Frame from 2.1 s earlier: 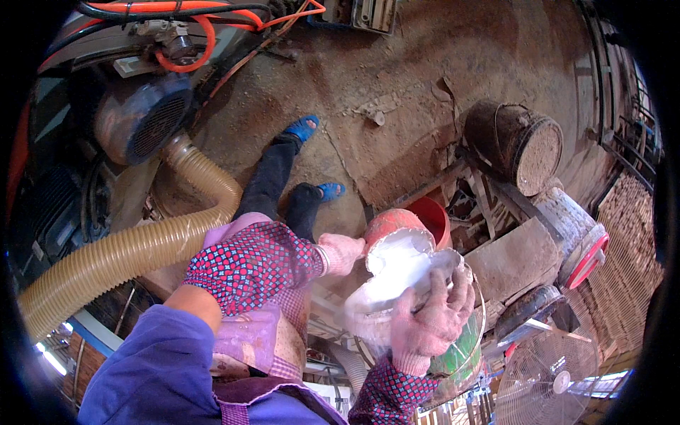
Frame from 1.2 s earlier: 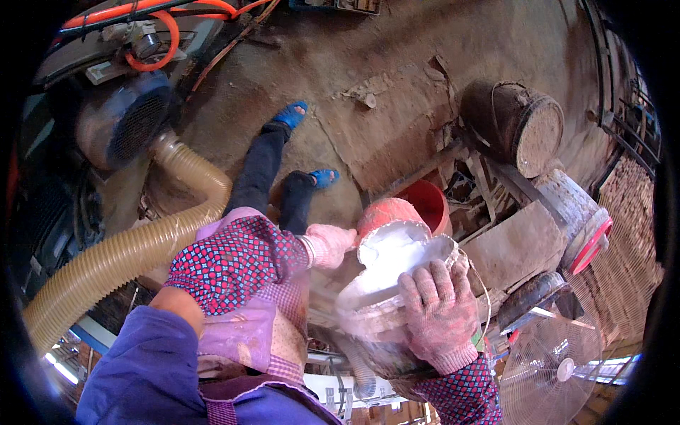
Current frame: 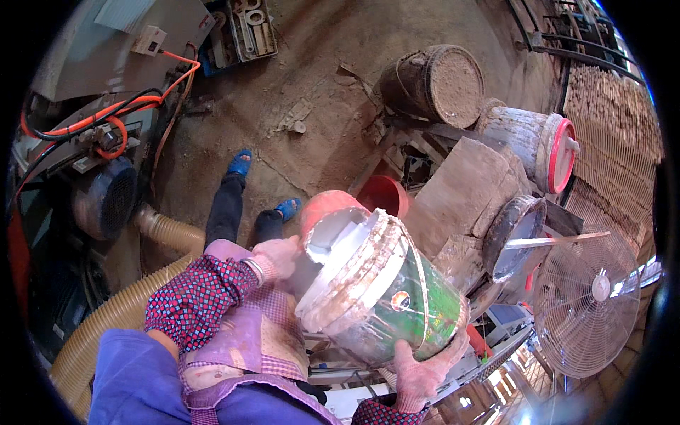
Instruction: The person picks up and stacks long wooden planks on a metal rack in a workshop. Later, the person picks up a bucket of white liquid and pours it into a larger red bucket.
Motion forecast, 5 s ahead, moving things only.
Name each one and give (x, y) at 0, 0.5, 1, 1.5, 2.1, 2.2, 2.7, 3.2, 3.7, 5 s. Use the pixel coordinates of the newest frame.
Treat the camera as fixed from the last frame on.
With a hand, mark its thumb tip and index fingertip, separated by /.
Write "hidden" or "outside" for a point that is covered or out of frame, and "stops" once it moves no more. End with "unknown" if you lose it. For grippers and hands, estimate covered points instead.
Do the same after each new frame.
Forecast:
green paint-crusted bucket: (385, 292) (363, 284) (301, 207) (323, 196) (337, 195) (337, 199) (342, 204) (343, 204) (344, 198) (348, 200)
red plastic ladle: (333, 220) (319, 219) (256, 164) (297, 171) (318, 174) (321, 175) (322, 178) (319, 175) (312, 176) (312, 176)
left hand: (291, 261)/(290, 248) (280, 258)/(281, 250) (237, 207)/(235, 197) (272, 197)/(274, 190) (296, 198)/(295, 193) (298, 198)/(298, 193) (298, 204)/(301, 197) (290, 200)/(291, 194) (314, 207)/(301, 192) (294, 234)/(281, 214)
right hand: (406, 347)/(465, 328) (395, 342)/(455, 324) (323, 252)/(381, 229) (339, 227)/(376, 215) (357, 225)/(389, 216) (359, 229)/(390, 221) (366, 228)/(393, 220) (366, 225)/(394, 218) (361, 222)/(391, 214) (360, 218)/(397, 219)

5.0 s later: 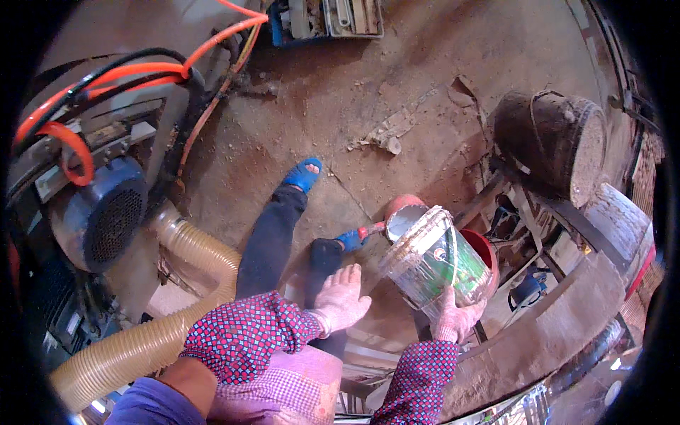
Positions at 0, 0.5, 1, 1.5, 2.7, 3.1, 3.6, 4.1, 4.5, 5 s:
green paint-crusted bucket: (438, 263) (441, 283) (441, 283) (441, 283) (424, 261) (417, 254) (422, 261) stops
left hand: (366, 298)/(353, 266) (293, 323)/(284, 283) (281, 334)/(276, 290) (337, 368)/(341, 336) (363, 286)/(367, 263) (371, 272)/(370, 242) (394, 291)/(393, 260) (397, 296)/(396, 262) (423, 287)/(414, 244) (409, 275)/(407, 238)
right hand: (447, 291)/(485, 299) (351, 355)/(396, 335) (345, 393)/(378, 377) (375, 355)/(394, 346) (427, 303)/(442, 305) (392, 291)/(409, 291) (405, 301)/(422, 302) (408, 304)/(427, 306) (418, 310)/(424, 306) (450, 300)/(454, 309)

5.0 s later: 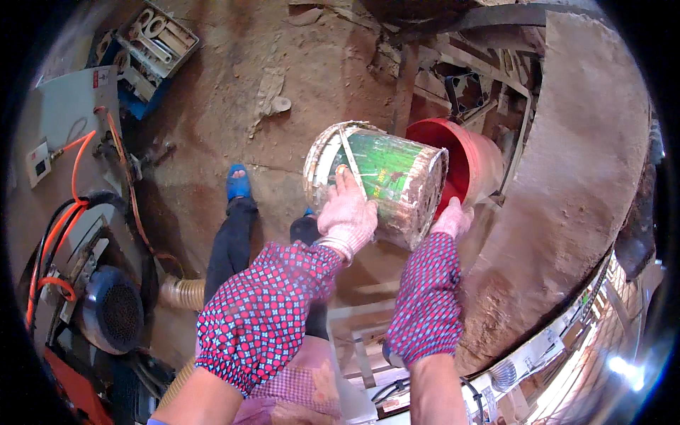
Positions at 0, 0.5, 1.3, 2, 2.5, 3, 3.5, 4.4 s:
left hand: (369, 205)/(340, 169) (368, 206)/(340, 168) (368, 206)/(339, 173) (372, 205)/(340, 170) (370, 209)/(338, 175) (303, 298)/(271, 265) (178, 310)/(165, 292) (203, 312)/(197, 284)
right hand: (454, 200)/(468, 207) (455, 208)/(466, 209) (451, 199)/(473, 200) (430, 213)/(447, 211) (407, 228)/(432, 216) (368, 228)/(407, 205) (307, 347)/(325, 317) (361, 313)/(356, 302)

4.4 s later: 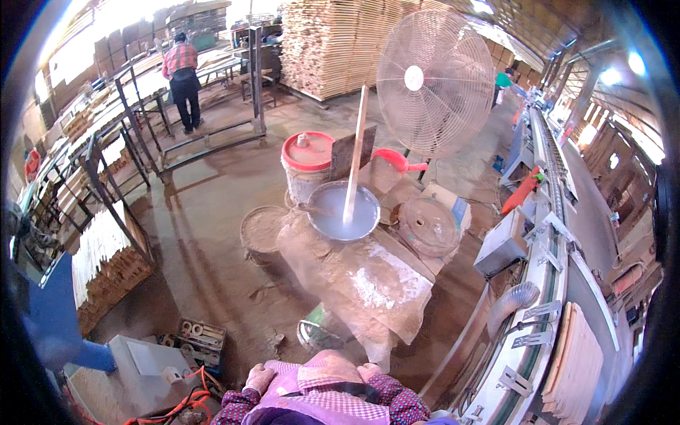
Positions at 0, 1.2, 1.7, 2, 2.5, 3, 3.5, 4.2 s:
green paint-crusted bucket: (322, 329) (322, 329) (330, 322) (344, 314) (353, 306) (323, 316) (323, 320) (322, 324)
left hand: (270, 370)/(268, 371) (288, 399)/(284, 398) (316, 412)/(301, 411) (314, 413)/(299, 412) (312, 415)/(295, 411) (328, 330)/(320, 326) (326, 339)/(323, 333) (320, 338)/(313, 348)
right hand: (358, 367)/(360, 369) (354, 360)/(360, 351) (350, 314)/(360, 301) (368, 294)/(383, 292) (365, 280)/(375, 279) (349, 314)/(361, 305) (349, 312)/(356, 303) (346, 301)/(353, 299)

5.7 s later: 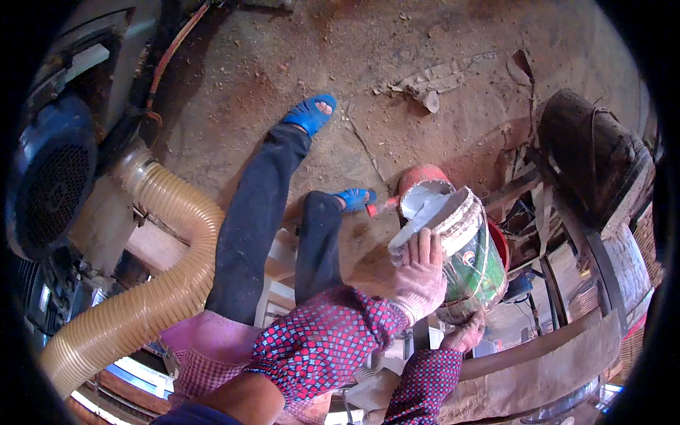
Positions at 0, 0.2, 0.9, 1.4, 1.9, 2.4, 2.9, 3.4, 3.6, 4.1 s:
left hand: (438, 273)/(431, 234) (425, 306)/(419, 262) (281, 307)/(276, 263) (276, 301)/(276, 263) (275, 293)/(276, 254) stops
right hand: (480, 309)/(479, 306) (480, 306)/(478, 302) (450, 290)/(453, 292) (441, 282)/(446, 283) (447, 284)/(451, 285) stops

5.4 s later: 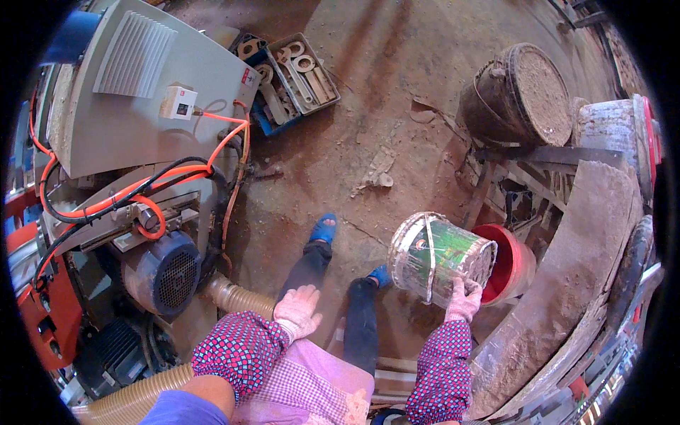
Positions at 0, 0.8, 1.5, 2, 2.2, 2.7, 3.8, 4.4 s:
green paint-crusted bucket: (441, 259) (442, 260) (442, 261) (442, 261) (442, 261) (441, 261) (455, 265) (462, 268)
left hand: (320, 315)/(316, 292) (319, 315)/(316, 293) (319, 317)/(316, 294) (319, 316)/(316, 294) (319, 316)/(316, 293) (317, 315)/(315, 292) (399, 298)/(384, 278) (406, 301)/(393, 285)
right hand: (456, 279)/(464, 281) (458, 280)/(465, 282) (460, 281)/(467, 281) (461, 280)/(467, 282) (461, 280)/(468, 282) (461, 280)/(469, 282) (488, 288)/(494, 292) (499, 287)/(506, 290)

